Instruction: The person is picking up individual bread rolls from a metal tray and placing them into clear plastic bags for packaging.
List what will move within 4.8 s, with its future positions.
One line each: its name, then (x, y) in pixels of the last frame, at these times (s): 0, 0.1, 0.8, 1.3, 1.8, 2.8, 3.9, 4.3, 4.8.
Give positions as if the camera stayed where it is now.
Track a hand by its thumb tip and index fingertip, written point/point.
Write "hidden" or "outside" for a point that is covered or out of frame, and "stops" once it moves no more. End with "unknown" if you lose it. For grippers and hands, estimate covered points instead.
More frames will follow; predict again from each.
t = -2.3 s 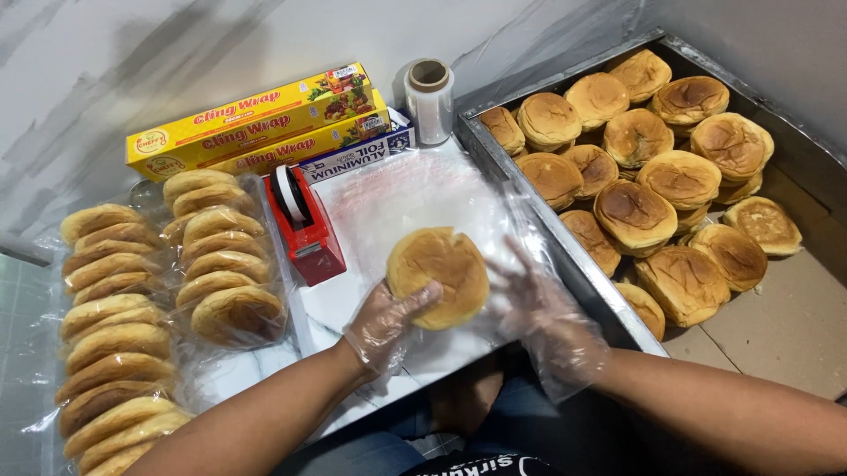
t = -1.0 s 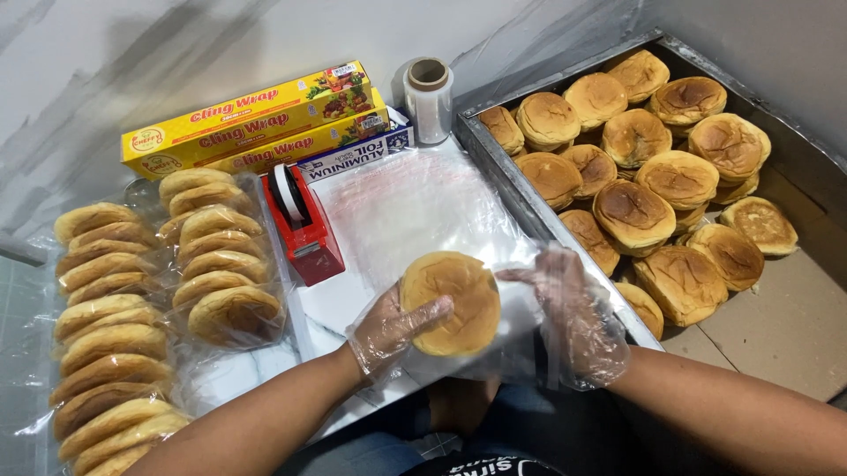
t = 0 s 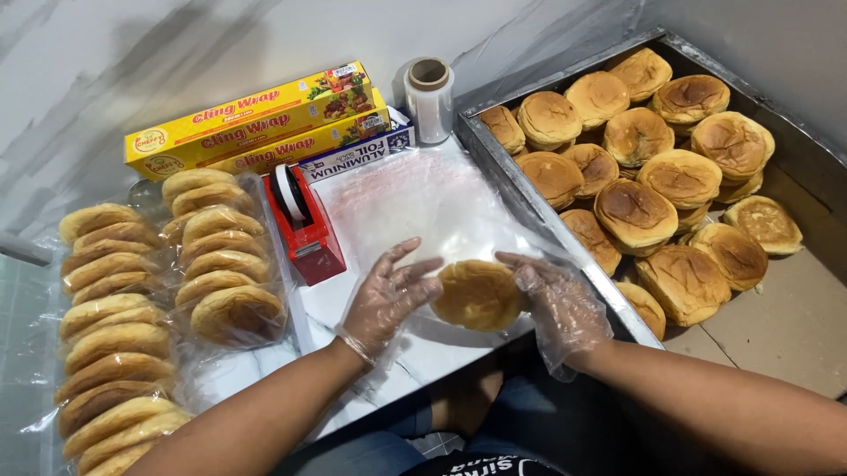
golden bread roll: (476, 295) (474, 309) (472, 298) (469, 302) (466, 288) (436, 300) (461, 312) (460, 310) (459, 335)
clear plastic bag: (474, 280) (471, 291) (469, 285) (469, 284) (466, 280) (436, 304) (461, 314) (460, 310) (459, 335)
left hand: (441, 283)/(418, 240) (454, 293)/(429, 248) (425, 262)/(426, 272) (406, 255)/(420, 276) (418, 259)/(409, 279) (415, 290)/(414, 265) (464, 305)/(473, 287) (462, 304)/(455, 265) (469, 321)/(467, 285)
right hand: (503, 272)/(487, 260) (501, 278)/(483, 266) (516, 264)/(510, 266) (511, 262)/(524, 287) (515, 266)/(529, 287) (462, 369)/(450, 324) (479, 335)/(481, 243) (476, 327)/(474, 257) (519, 278)/(506, 260)

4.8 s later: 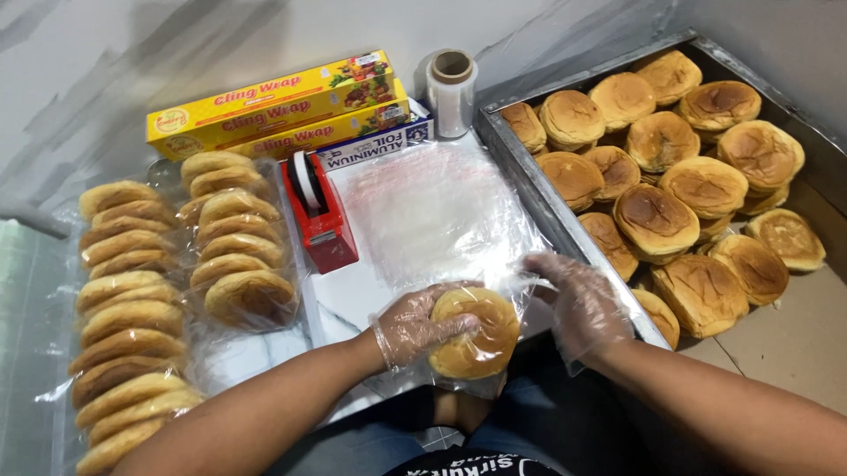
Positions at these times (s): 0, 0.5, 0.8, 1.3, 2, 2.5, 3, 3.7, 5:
golden bread roll: (472, 332) (412, 254) (220, 283) (234, 315) (252, 322) (254, 318) (246, 319) stops
clear plastic bag: (472, 332) (409, 244) (234, 283) (236, 319) (252, 324) (255, 320) (245, 322) stops
left hand: (482, 319)/(481, 282) (414, 247)/(400, 207) (257, 293)/(250, 272) (247, 353)/(253, 340) (278, 330)/(261, 259) (265, 323)/(253, 246) (290, 309)/(261, 236) (451, 371)/(452, 292) (442, 377)/(447, 299)
right hand: (534, 279)/(521, 259) (567, 257)/(540, 244) (554, 249)/(535, 259) (549, 249)/(535, 261) (540, 262)/(530, 263) (539, 264)/(529, 266) (541, 263)/(527, 266) (531, 263)/(521, 263) (522, 271)/(521, 269)

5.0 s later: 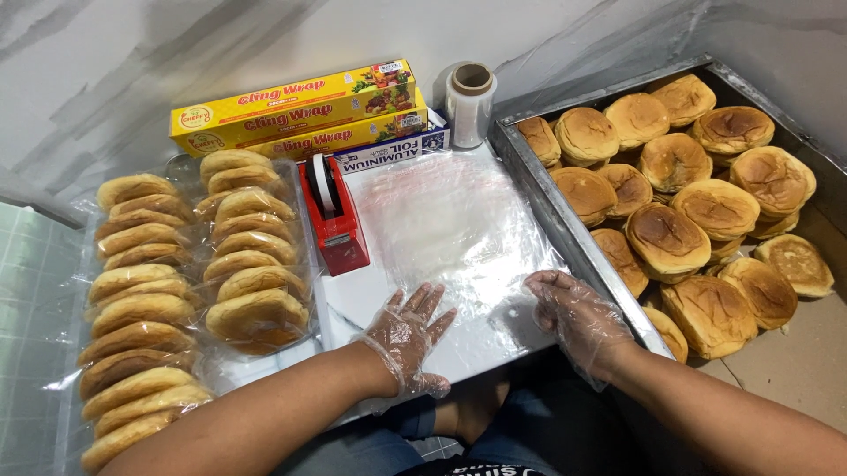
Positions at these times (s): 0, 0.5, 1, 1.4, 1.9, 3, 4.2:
clear plastic bag: hidden hidden hidden hidden (453, 254) (457, 261) (483, 315)
left hand: (447, 388)/(455, 309) (450, 346)/(445, 301) (438, 318)/(420, 271) (434, 294)/(410, 254) (438, 316)/(431, 286) (439, 321)/(421, 278) (446, 277)/(456, 260)
right hand: (532, 285)/(532, 283) (527, 285)/(525, 282) (526, 292)/(520, 286) (528, 291)/(523, 286) (527, 287)/(525, 285) (528, 288)/(522, 285) (520, 316)/(517, 275)

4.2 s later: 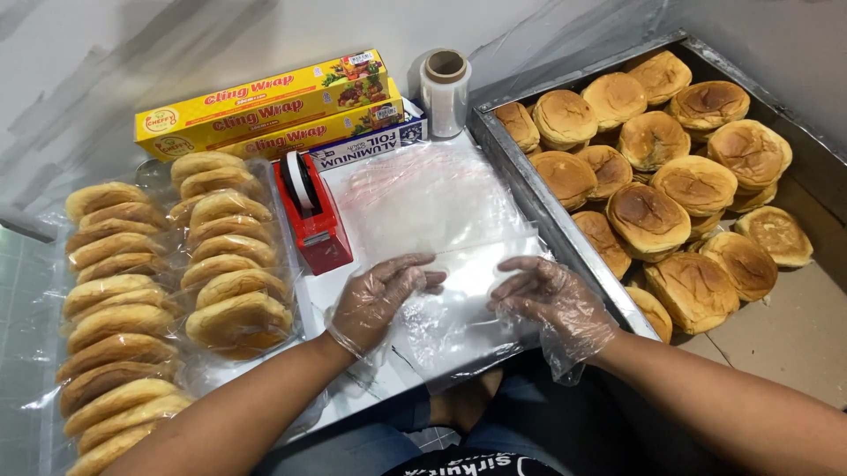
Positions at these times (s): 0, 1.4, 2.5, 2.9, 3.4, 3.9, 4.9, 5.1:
clear plastic bag: (466, 304) (456, 336) (442, 388) (449, 393) (456, 391) (456, 396) (455, 315) (462, 304)
left hand: (426, 268)/(436, 250) (438, 323)/(472, 318) (457, 365)/(437, 338) (460, 357)/(464, 345) (457, 354)/(474, 357) (457, 356)/(469, 350) (413, 298)/(417, 283) (409, 294)/(424, 276)
right hand: (503, 303)/(499, 262) (481, 335)/(479, 321) (476, 417)/(451, 376) (477, 414)/(441, 389) (486, 396)/(458, 371) (484, 394)/(455, 363) (654, 200)/(670, 169) (636, 225)/(680, 203)

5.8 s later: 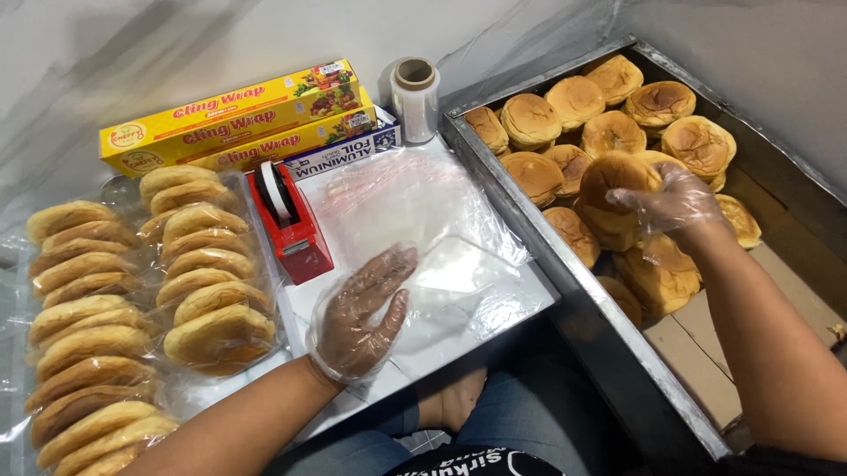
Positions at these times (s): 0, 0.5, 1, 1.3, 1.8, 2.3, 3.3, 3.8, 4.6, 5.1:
dark-topped bread roll: (618, 189) (507, 320) (475, 292) (458, 285) (452, 273) (439, 294) (424, 292) (426, 300) (413, 291) (424, 303)
left hand: (401, 290)/(409, 257) (418, 303)/(431, 278) (437, 335)/(459, 315) (449, 372)/(486, 357) (402, 306)/(396, 276) (411, 267)/(413, 249) (430, 312)/(418, 274) (426, 298)/(421, 277) (411, 287)/(404, 267) (426, 303)/(418, 279)
right hand: (612, 195)/(655, 167) (549, 307)/(518, 276) (520, 308)/(480, 296) (505, 312)/(477, 300) (496, 292)/(477, 267) (460, 316)/(450, 276) (520, 273)/(482, 260) (482, 278)/(477, 268) (487, 308)/(478, 269) (512, 264)/(481, 249)

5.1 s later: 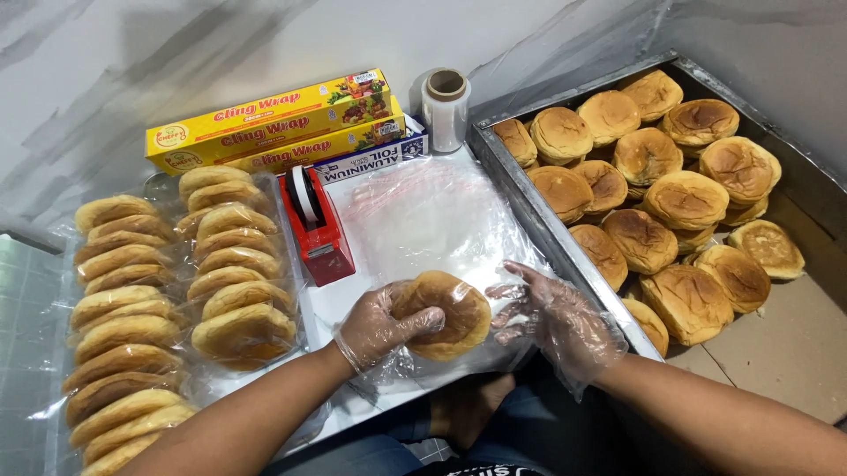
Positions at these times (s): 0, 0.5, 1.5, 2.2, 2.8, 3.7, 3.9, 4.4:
clear plastic bag: (470, 317) (456, 312) (448, 296) (446, 293) (465, 303) (463, 320) (457, 336) (461, 327)
dark-topped bread roll: (442, 315) (433, 302) (424, 289) (425, 281) (460, 300) (461, 332) (456, 342) (459, 339)
left hand: (444, 314)/(438, 289) (435, 298)/(425, 273) (424, 284)/(417, 266) (422, 282)/(413, 256) (437, 308)/(431, 279) (441, 289)/(452, 291) (442, 292)/(456, 294) (443, 284)/(455, 299)
right hand: (534, 282)/(503, 263) (493, 324)/(493, 300) (585, 248)/(542, 245) (495, 321)/(495, 285) (511, 288)/(506, 294) (504, 305)/(498, 289) (496, 308)/(490, 300) (497, 293)/(501, 303)

